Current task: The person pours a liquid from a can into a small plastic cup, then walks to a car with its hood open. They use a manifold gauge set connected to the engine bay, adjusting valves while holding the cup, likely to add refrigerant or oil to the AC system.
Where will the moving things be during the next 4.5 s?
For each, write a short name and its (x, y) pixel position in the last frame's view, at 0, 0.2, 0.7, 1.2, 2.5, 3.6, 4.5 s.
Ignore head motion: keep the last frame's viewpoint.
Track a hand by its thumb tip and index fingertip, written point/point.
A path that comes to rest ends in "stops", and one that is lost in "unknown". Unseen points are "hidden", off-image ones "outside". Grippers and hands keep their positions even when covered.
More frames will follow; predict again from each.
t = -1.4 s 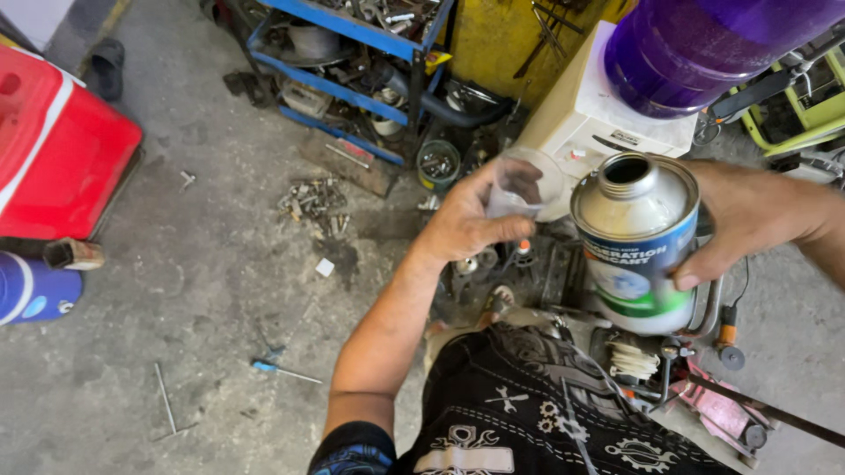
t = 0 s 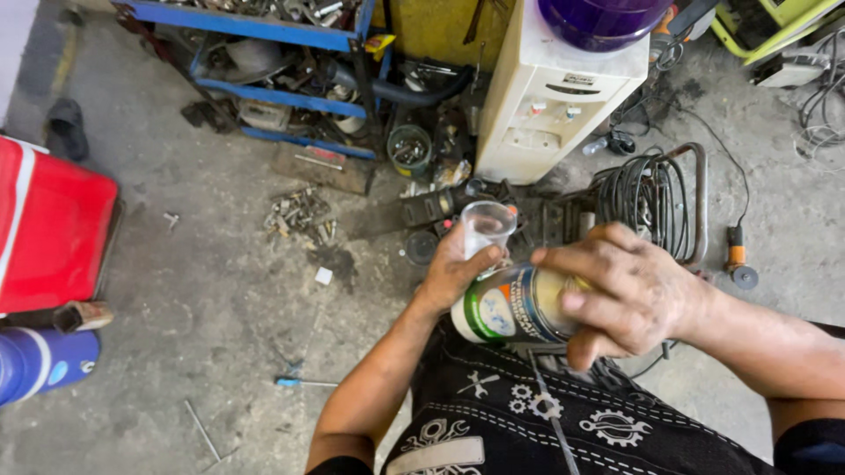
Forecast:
metal refrigeration lubricant can: (520, 306) (537, 300) (556, 288) (566, 280) (572, 269) (560, 274) (546, 267)
small clear plastic cup: (486, 232) (498, 224) (518, 216) (526, 212) (529, 201) (518, 207) (510, 204)
small silver screw cap: hidden hidden hidden (651, 261) (654, 248) (646, 251) (624, 247)
left hand: (498, 251)/(501, 218) (511, 244)/(512, 214) (531, 235)/(530, 206) (538, 231)/(535, 203) (545, 220)/(540, 195) (534, 226)/(528, 202) (524, 224)/(517, 200)
right hand: (569, 367)/(568, 285) (615, 325)/(586, 285) (652, 307)/(607, 261) (669, 299)/(612, 260) (676, 294)/(647, 221) (677, 307)/(629, 245) (623, 279)/(603, 225)

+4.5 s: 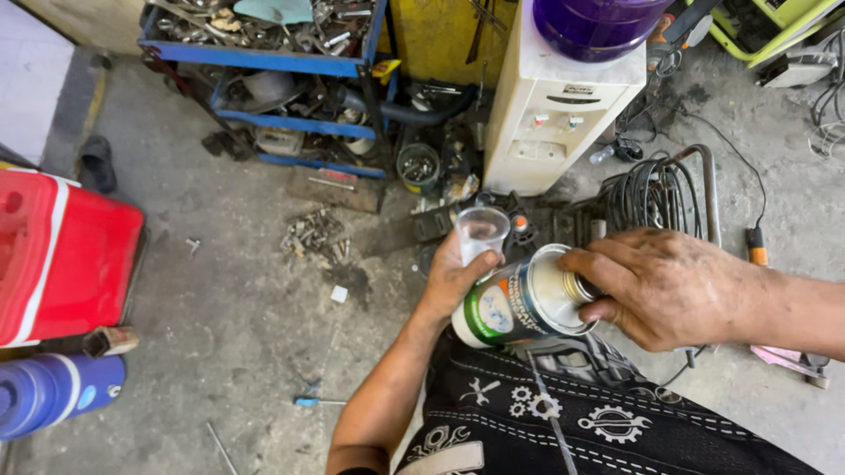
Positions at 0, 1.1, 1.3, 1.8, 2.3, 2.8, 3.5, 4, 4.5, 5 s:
metal refrigeration lubricant can: (524, 298) (525, 326) (549, 298) (562, 270) (524, 262) (518, 270) (518, 270) hidden hidden hidden
small clear plastic cup: (482, 235) (486, 232) (485, 212) (451, 284) (462, 296) (485, 318) outside outside outside outside
left hand: (496, 255)/(491, 229) (500, 260)/(502, 229) (506, 231)/(489, 197) (482, 297)/(452, 264) (481, 298)/(458, 273) (503, 322)/(483, 298) outside outside outside outside
right hand: (588, 319)/(565, 261) (575, 369)/(610, 332) (601, 304)/(628, 279) (568, 277)/(591, 259) (521, 255)/(536, 250) (533, 277)/(545, 272) outside outside outside outside

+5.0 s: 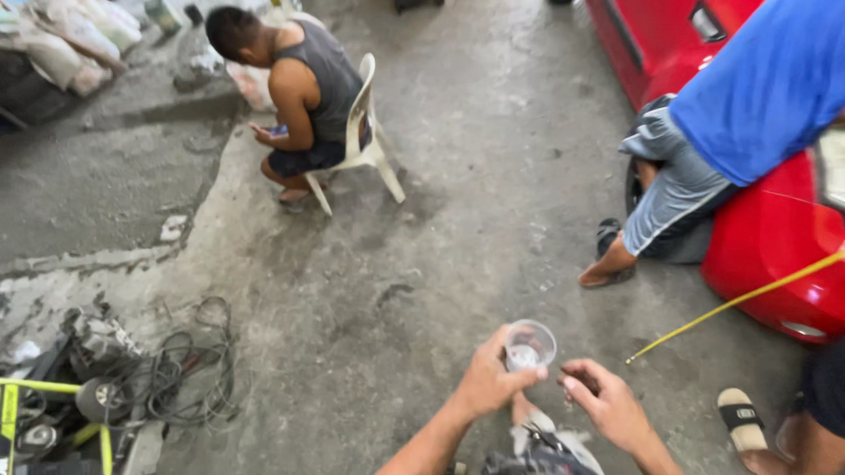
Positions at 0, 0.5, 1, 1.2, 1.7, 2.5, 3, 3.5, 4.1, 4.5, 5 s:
small clear plastic cup: (528, 348) (451, 165) (456, 43) (452, 17) outside outside outside outside outside outside outside
left hand: (539, 375)/(530, 336) (463, 166)/(453, 153) (455, 46)/(456, 27) (450, 15)/(451, 3) outside outside outside outside outside outside outside
right hand: (571, 383)/(564, 372) (469, 180)/(460, 160) (455, 64)/(456, 48) (449, 35)/(449, 27) outside outside outside outside outside outside outside

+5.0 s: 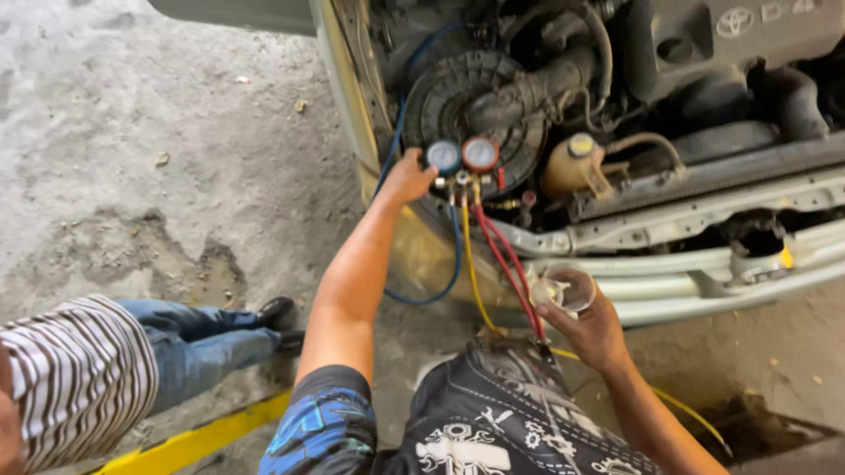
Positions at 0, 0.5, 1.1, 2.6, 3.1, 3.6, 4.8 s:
small clear plastic cup: (564, 290) (571, 247) (505, 260) (497, 237) (496, 240) (491, 242) (516, 267)
manifold gauge set with blue and red dials: (462, 166) (461, 181) (448, 168) (420, 175) (415, 179) (415, 185) (439, 192)
left hand: (437, 168)/(418, 146) (425, 221)/(422, 165) (436, 219)/(433, 170) (405, 215)/(396, 173) (399, 223)/(390, 178) (398, 220)/(386, 178) (419, 203)/(422, 186)
right hand: (541, 307)/(553, 278) (545, 263)/(560, 237) (478, 267)/(503, 246) (472, 253)/(489, 230) (472, 257)/(490, 234) (466, 258)/(485, 235) (487, 277)/(512, 259)

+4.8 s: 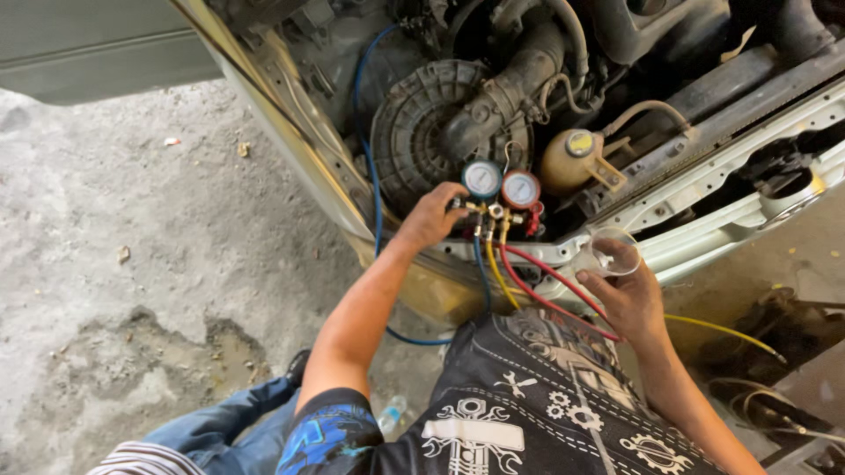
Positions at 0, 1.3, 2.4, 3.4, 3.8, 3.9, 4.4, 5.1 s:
small clear plastic cup: (609, 255) (593, 270) (628, 302) (612, 278) (590, 260) (576, 244) (562, 193) (558, 193)
manifold gauge set with blue and red dials: (498, 199) (489, 206) (553, 192) (547, 216) (543, 210) (542, 208) (532, 211) (525, 211)
left hand: (467, 213)/(464, 194) (458, 229)/(459, 238) (523, 212)/(528, 208) (526, 228)/(518, 239) (517, 224)/(513, 236) (515, 222)/(512, 234) (512, 234)/(502, 230) (504, 234)/(493, 228)
right hand: (581, 276)/(598, 246) (568, 291)/(582, 261) (598, 315)/(617, 288) (588, 298)/(602, 269) (577, 284)/(580, 248) (561, 263)/(565, 228) (546, 215)/(554, 186) (543, 215)/(549, 190)

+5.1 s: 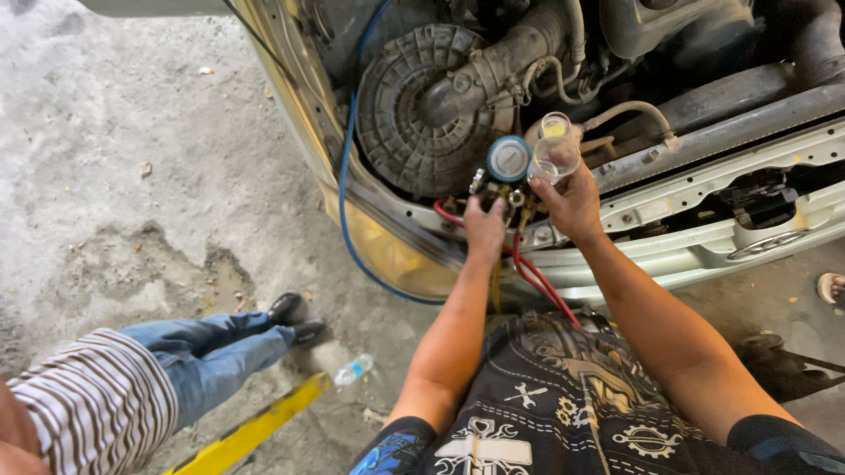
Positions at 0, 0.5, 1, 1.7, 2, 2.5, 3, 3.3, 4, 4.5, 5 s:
small clear plastic cup: (553, 160) (551, 156) (548, 150) (546, 148) (543, 150) (533, 164) (528, 165) (527, 163) (530, 159) (534, 161) hidden
blue charging hose: (342, 198) (342, 198) (342, 198) (342, 198) (356, 210) (337, 224) (332, 224) (338, 226) (342, 224) stops
left hand: (499, 200)/(491, 193) (500, 194)/(488, 190) (496, 198)/(490, 195) (462, 201)/(463, 193) (438, 223)/(446, 227) (474, 186)/(487, 158) (509, 171)/(503, 166) (504, 168)/(501, 162) (513, 167)/(513, 158) stops
right hand: (534, 180)/(546, 156) (532, 177)/(544, 150) (530, 174)/(539, 148) (531, 172)/(539, 149) (527, 173)/(535, 153) (518, 176)/(530, 156) (516, 177)/(528, 156) (514, 177)/(527, 154) (513, 173)/(527, 156) (514, 173)/(526, 155) (514, 170)/(529, 144)

